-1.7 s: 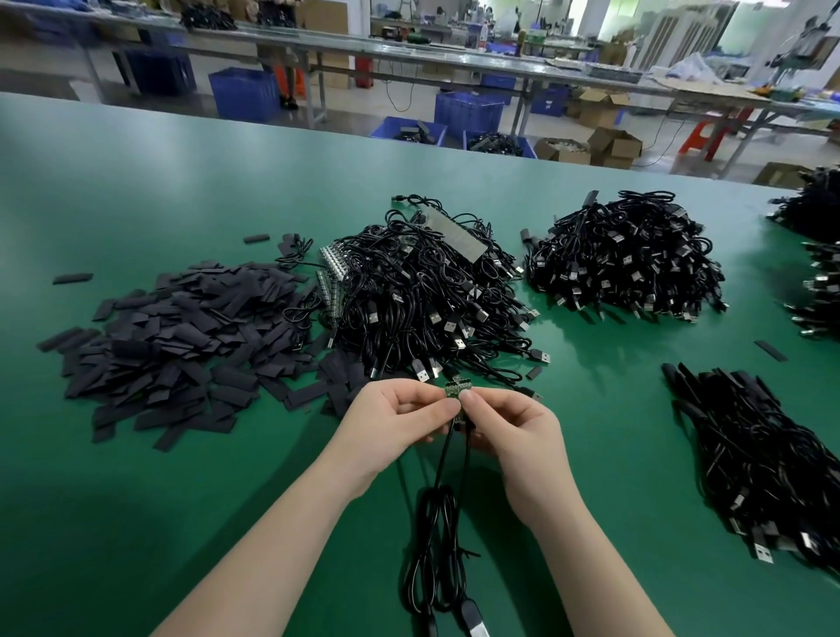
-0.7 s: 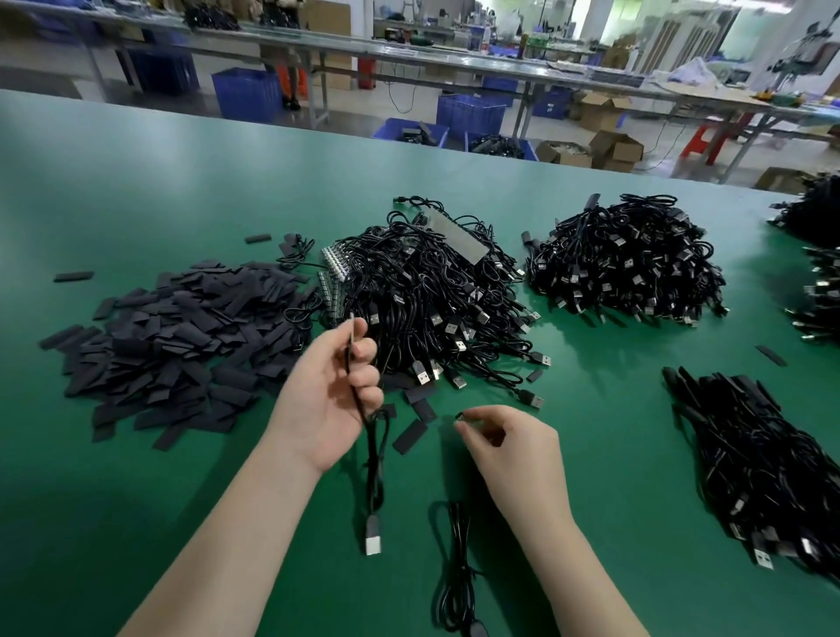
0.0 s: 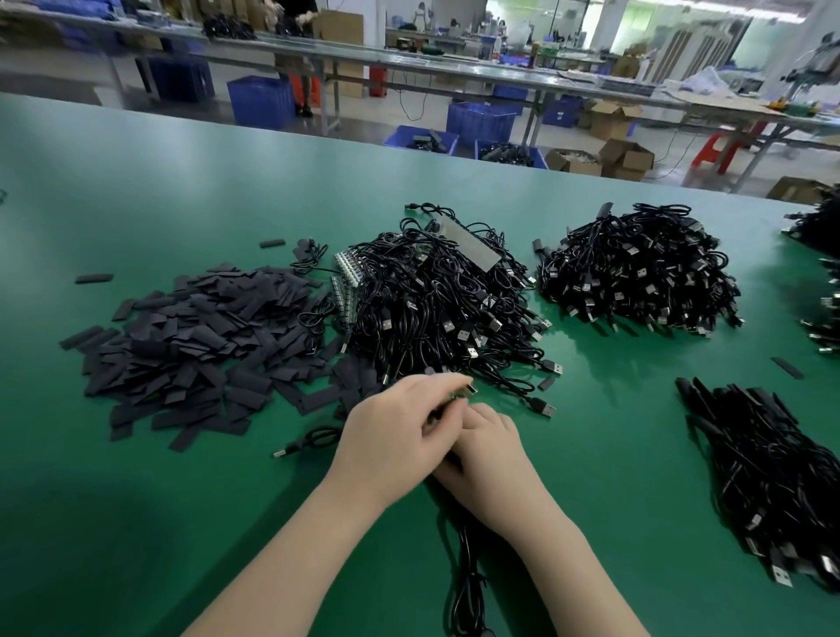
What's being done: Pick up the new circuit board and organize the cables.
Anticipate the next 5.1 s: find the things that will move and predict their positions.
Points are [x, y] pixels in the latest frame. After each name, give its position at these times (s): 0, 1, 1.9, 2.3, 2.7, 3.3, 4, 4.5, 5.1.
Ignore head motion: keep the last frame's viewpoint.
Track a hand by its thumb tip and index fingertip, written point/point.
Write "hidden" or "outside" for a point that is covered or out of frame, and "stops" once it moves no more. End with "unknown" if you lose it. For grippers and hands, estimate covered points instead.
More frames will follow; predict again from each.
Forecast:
flat black heat-shrink sleeve: [440, 429] [484, 399] [480, 401] [487, 407] [486, 402] [500, 399] stops
left hand: [458, 404]/[470, 376] [468, 421]/[469, 392] [454, 411]/[465, 393] [458, 411]/[473, 409] [459, 410]/[470, 411] [466, 416]/[472, 373] [460, 413]/[472, 366] [464, 419]/[473, 365] [464, 421]/[475, 373]
right hand: [424, 451]/[415, 442] [475, 400]/[484, 400] [464, 410]/[471, 389] [466, 415]/[472, 405] [473, 407]/[473, 393] [497, 396]/[494, 399] [484, 401]/[487, 392] [485, 404]/[490, 387] [487, 407]/[489, 393]

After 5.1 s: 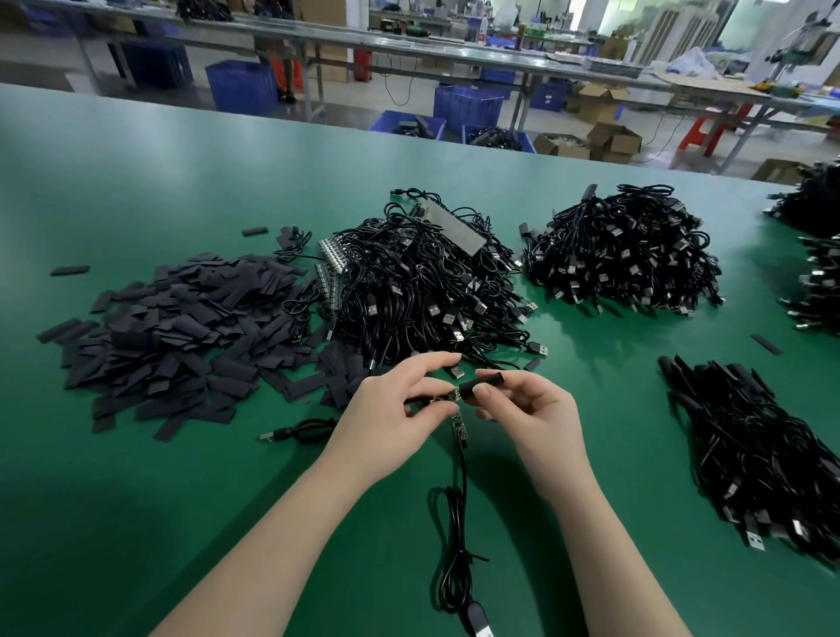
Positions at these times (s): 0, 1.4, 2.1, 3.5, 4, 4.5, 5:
left hand: [450, 404]/[460, 355] [454, 401]/[461, 353] [463, 410]/[463, 359] [447, 397]/[455, 380] [449, 397]/[457, 385] [446, 392]/[452, 375] [454, 399]/[456, 372]
right hand: [472, 389]/[473, 375] [468, 390]/[472, 378] [470, 393]/[463, 384] [457, 387]/[450, 387] [459, 386]/[452, 389] [452, 388]/[447, 397] [466, 382]/[453, 381]

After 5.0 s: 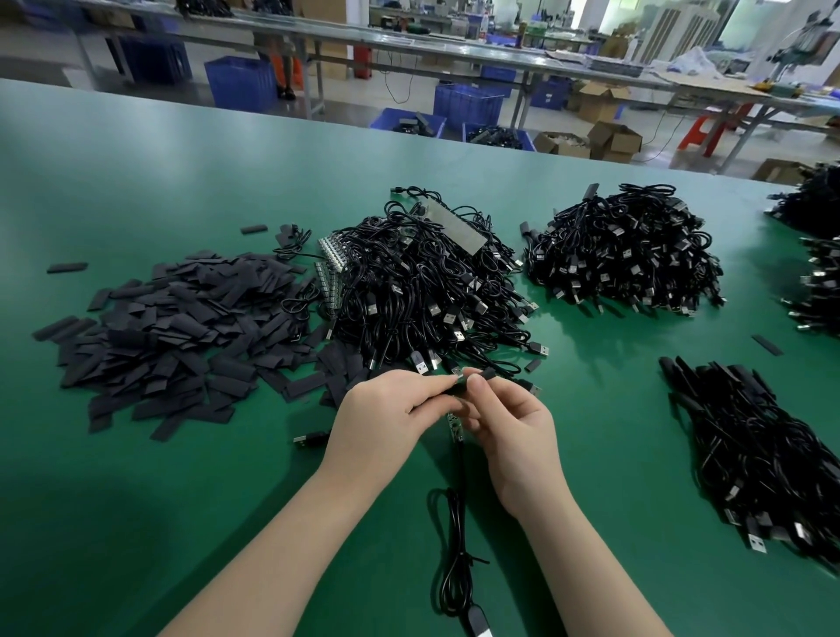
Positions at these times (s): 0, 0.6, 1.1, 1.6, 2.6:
black coiled USB cable with small circuit board: [319, 440] [315, 441] [312, 443] [323, 440] [428, 406]
flat black heat-shrink sleeve: [470, 381] [462, 372] [459, 377] [471, 382] [506, 360]
right hand: [467, 383]/[454, 381] [465, 381]/[480, 345] [470, 378]/[476, 356] [486, 375]/[488, 359] [483, 373]/[475, 377]

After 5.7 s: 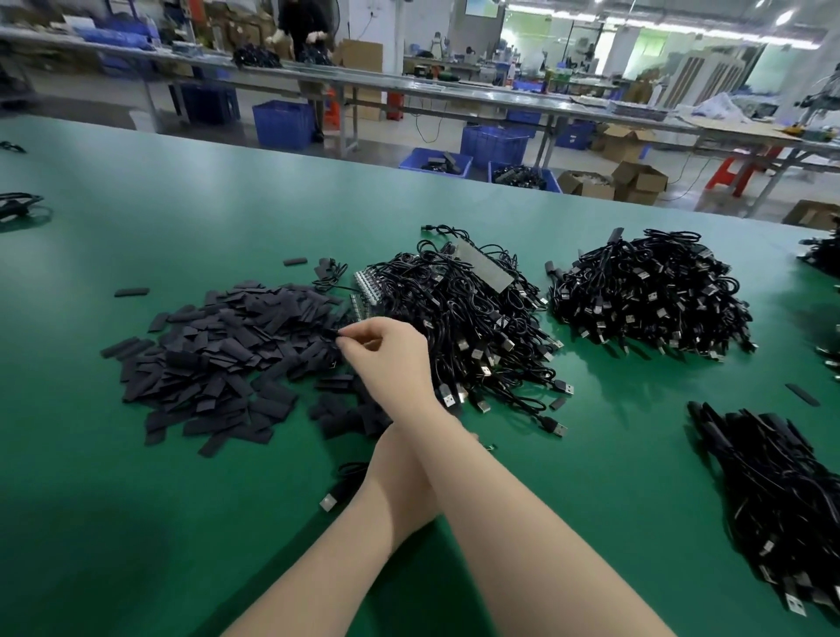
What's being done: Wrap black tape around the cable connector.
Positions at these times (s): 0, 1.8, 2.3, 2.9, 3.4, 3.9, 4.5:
flat black heat-shrink sleeve: [329, 334] [485, 415] [479, 427] [520, 410] [526, 412] [526, 410] [514, 411]
right hand: [343, 337]/[338, 335] [476, 424]/[481, 419] [474, 432]/[480, 423] [511, 413]/[515, 424] [516, 411]/[523, 413] [519, 410]/[523, 410] [508, 414]/[514, 410]

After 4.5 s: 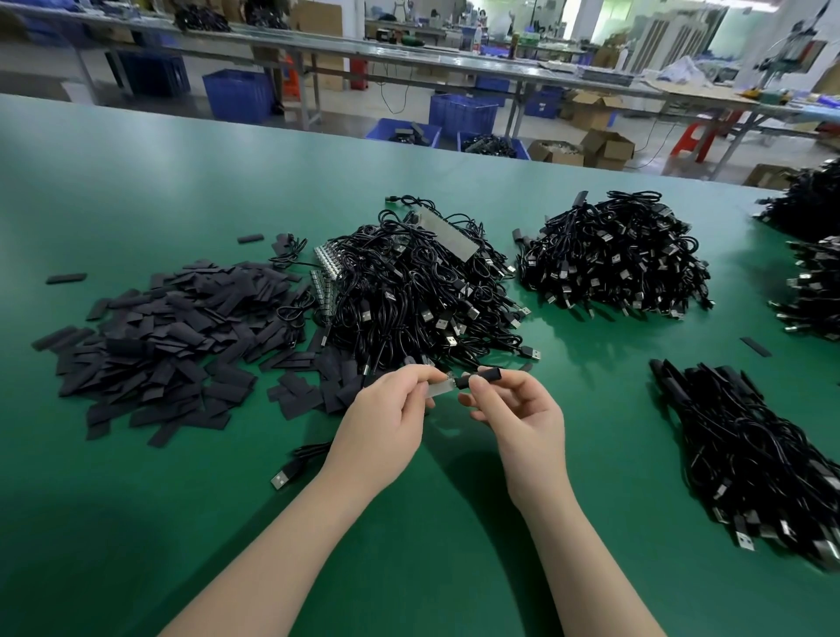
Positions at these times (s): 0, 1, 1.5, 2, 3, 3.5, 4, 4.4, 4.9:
black coiled USB cable with small circuit board: [311, 457] [312, 456] [312, 455] [316, 451] [418, 408] [418, 407] [420, 407] [419, 410] [412, 407]
left hand: [420, 385]/[445, 378] [422, 383]/[456, 380] [421, 382]/[450, 381] [445, 407]/[460, 377] [443, 404]/[447, 388] [440, 399]/[450, 383] stops
right hand: [471, 382]/[478, 378] [467, 386]/[476, 383] [462, 394]/[466, 387] [463, 390]/[470, 392] [464, 384]/[458, 379] [454, 391]/[453, 389] [456, 387]/[460, 395] [451, 390]/[454, 396] [457, 387]/[479, 346]

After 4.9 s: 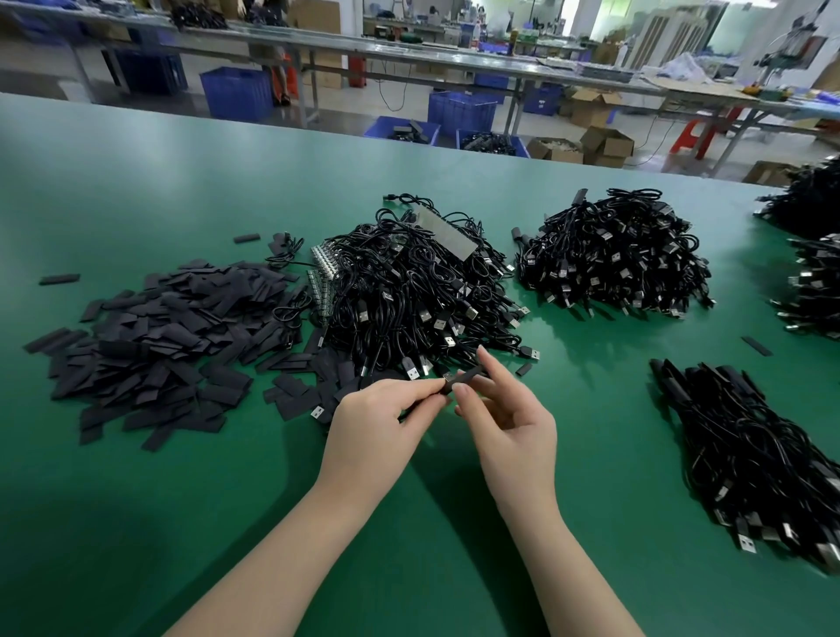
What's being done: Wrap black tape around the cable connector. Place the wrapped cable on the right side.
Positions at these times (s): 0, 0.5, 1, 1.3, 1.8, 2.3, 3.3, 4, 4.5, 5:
black coiled USB cable with small circuit board: [409, 410] [411, 409] [419, 419] [421, 411] [453, 404] [774, 357] hidden hidden hidden hidden
flat black heat-shrink sleeve: [463, 377] [461, 379] [487, 377] [487, 359] [517, 342] [747, 337] hidden hidden hidden hidden
long circuit board panel with attached black cables: [444, 231] [444, 231] [444, 231] [444, 231] [444, 231] [444, 231] [441, 232] [515, 122] [525, 120] [528, 163]
left hand: [438, 398]/[443, 379] [436, 397]/[447, 381] [447, 417]/[452, 379] [448, 406]/[449, 394] [457, 402]/[454, 371] [425, 381]/[435, 373] [418, 378]/[435, 364] [420, 381]/[439, 369] [422, 384]/[440, 373] [427, 375]/[439, 347]
right hand: [455, 389]/[477, 348] [451, 389]/[476, 347] [472, 385]/[473, 374] [459, 388]/[456, 380] [481, 377]/[472, 376] [777, 356]/[772, 373] [464, 241]/[476, 227] [539, 133]/[547, 127] [568, 118]/[565, 128] [590, 170]/[595, 181]

